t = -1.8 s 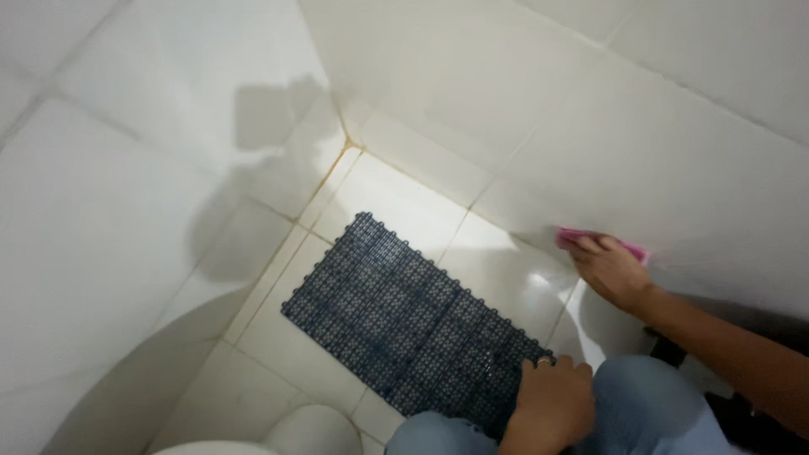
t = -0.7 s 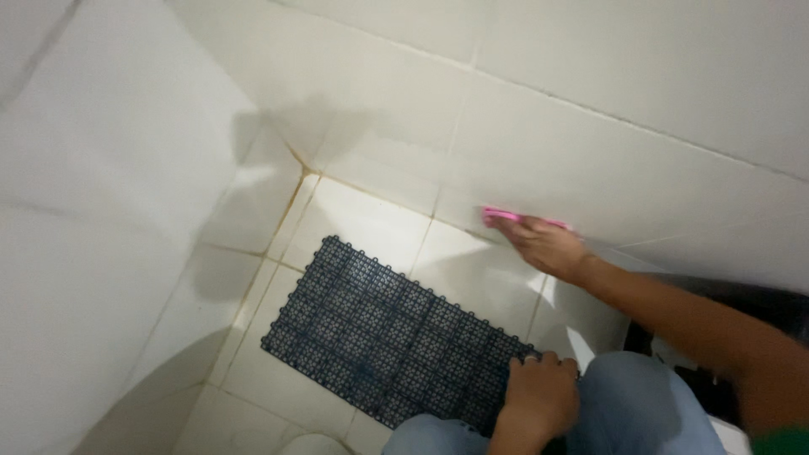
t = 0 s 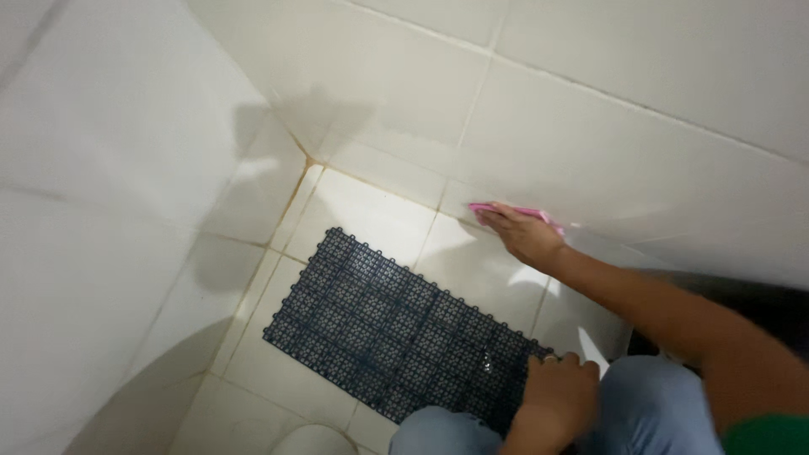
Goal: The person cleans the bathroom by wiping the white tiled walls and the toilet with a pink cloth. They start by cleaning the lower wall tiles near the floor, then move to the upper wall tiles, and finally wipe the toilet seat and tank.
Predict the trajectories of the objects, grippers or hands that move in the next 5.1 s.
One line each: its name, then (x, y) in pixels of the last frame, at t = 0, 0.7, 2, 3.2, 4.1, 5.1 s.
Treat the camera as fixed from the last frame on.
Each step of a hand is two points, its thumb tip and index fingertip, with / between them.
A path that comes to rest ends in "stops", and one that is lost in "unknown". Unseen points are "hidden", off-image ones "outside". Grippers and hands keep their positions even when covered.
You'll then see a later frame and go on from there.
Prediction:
pink cleaning cloth: (513, 214) (532, 212) (567, 176) (566, 217) (588, 177) (438, 165)
left hand: (594, 399)/(590, 384) (597, 404)/(596, 388) (571, 366)/(569, 354) (557, 383)/(548, 382) (555, 375)/(541, 367) (575, 397)/(559, 385)
right hand: (554, 225)/(501, 232) (537, 234)/(505, 225) (588, 200)/(557, 205) (567, 235)/(546, 229) (588, 185)/(564, 185) (440, 181)/(386, 167)

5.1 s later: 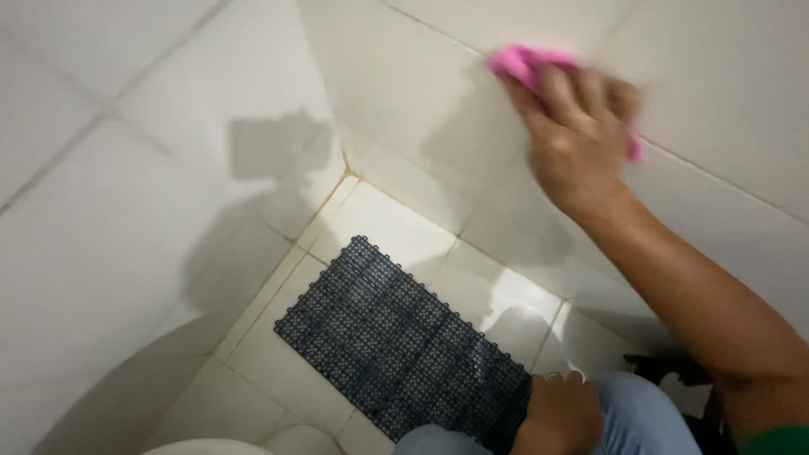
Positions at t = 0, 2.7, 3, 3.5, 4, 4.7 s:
pink cleaning cloth: (556, 78) (759, 225) (760, 326) (625, 357) (635, 335) (532, 295)
left hand: (600, 419)/(586, 403) outside/(438, 451) outside/(450, 446) (594, 385)/(593, 369) (648, 365)/(617, 335) (528, 311)/(520, 275)
right hand: (552, 98)/(502, 68) (734, 243)/(703, 212) (778, 333)/(762, 309) (668, 339)/(626, 325) (641, 327)/(631, 329) (554, 284)/(529, 278)

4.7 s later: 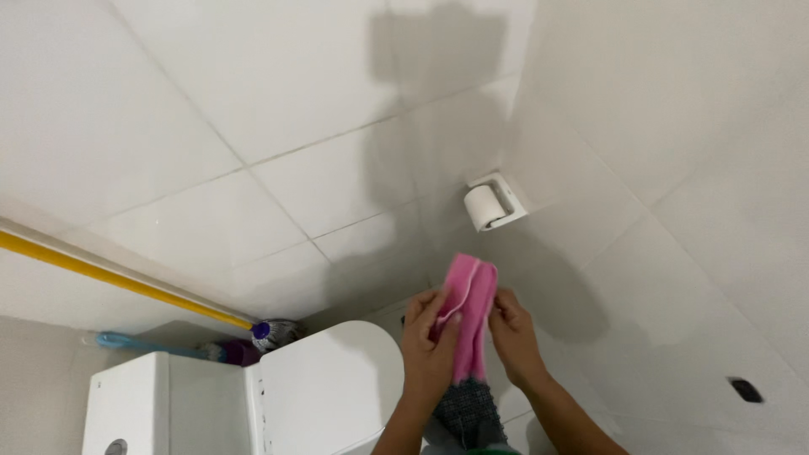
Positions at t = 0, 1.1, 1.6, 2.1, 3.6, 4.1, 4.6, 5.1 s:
pink cleaning cloth: (466, 313) (542, 42) outside outside outside outside outside (332, 5)
left hand: (457, 324)/(455, 296) (390, 301)/(394, 294) unknown
right hand: (486, 307)/(471, 302) (560, 40)/(565, 52) outside outside outside (394, 4)/outside outside (315, 45)/(306, 7)

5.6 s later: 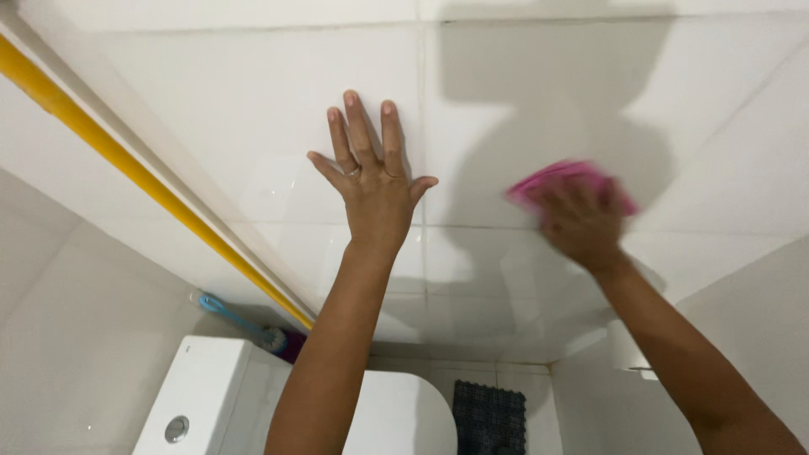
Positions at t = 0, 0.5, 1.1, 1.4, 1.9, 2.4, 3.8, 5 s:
pink cleaning cloth: (571, 190) (492, 189) (526, 153) (555, 131) (587, 92) (476, 73) (468, 240) (505, 241)
left hand: (446, 190)/(388, 112) (428, 201)/(396, 117) (399, 221)/(408, 137) (401, 221)/(407, 139) (409, 219)/(413, 140) (412, 221)/(416, 139) (411, 222)/(414, 143) (394, 216)/(397, 138)
right hand: (541, 213)/(539, 192) (479, 213)/(459, 192) (501, 185)/(496, 147) (536, 174)/(527, 137) (573, 83)/(578, 88) (450, 78)/(427, 59) (441, 253)/(432, 247) (484, 257)/(462, 253)

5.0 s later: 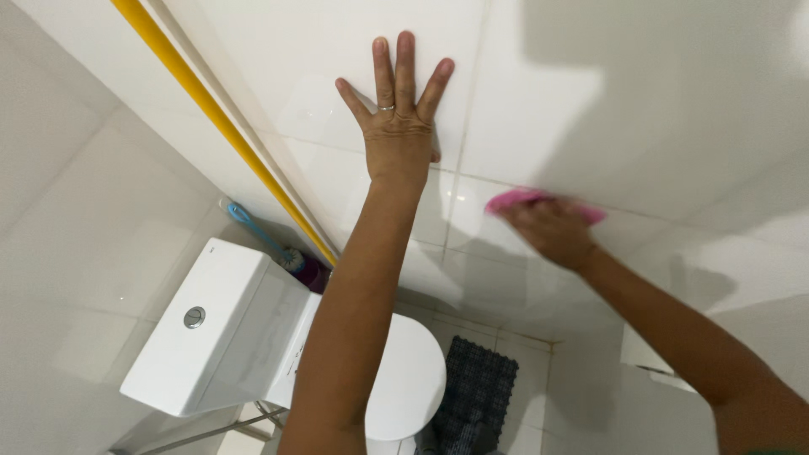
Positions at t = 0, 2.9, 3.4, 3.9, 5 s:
pink cleaning cloth: (545, 207) (488, 142) (534, 207) (501, 256) (452, 210)
right hand: (518, 220)/(495, 211) (460, 165)/(431, 142) (525, 228)/(493, 215) (497, 274)/(465, 265) (445, 226)/(415, 209)

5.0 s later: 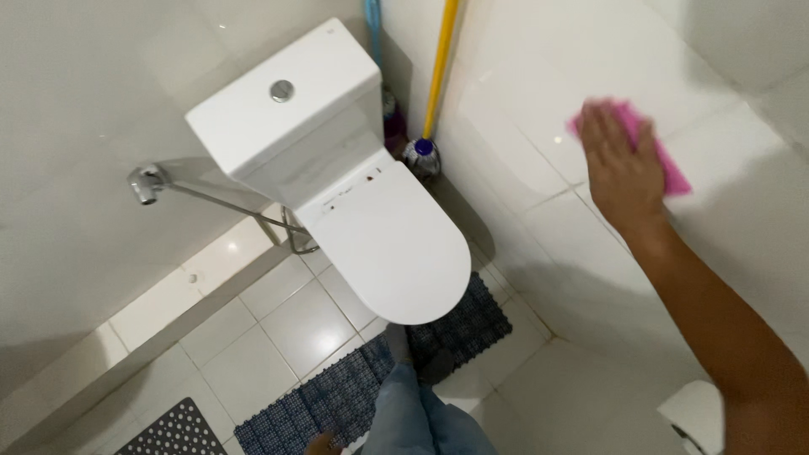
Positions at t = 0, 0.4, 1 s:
pink cleaning cloth: (629, 147) (620, 229) (616, 196)
left hand: (355, 445)/(343, 449) (364, 409)/(355, 398) (365, 423)/(352, 416)
right hand: (600, 161)/(586, 118) (596, 251)/(571, 220) (584, 221)/(569, 182)

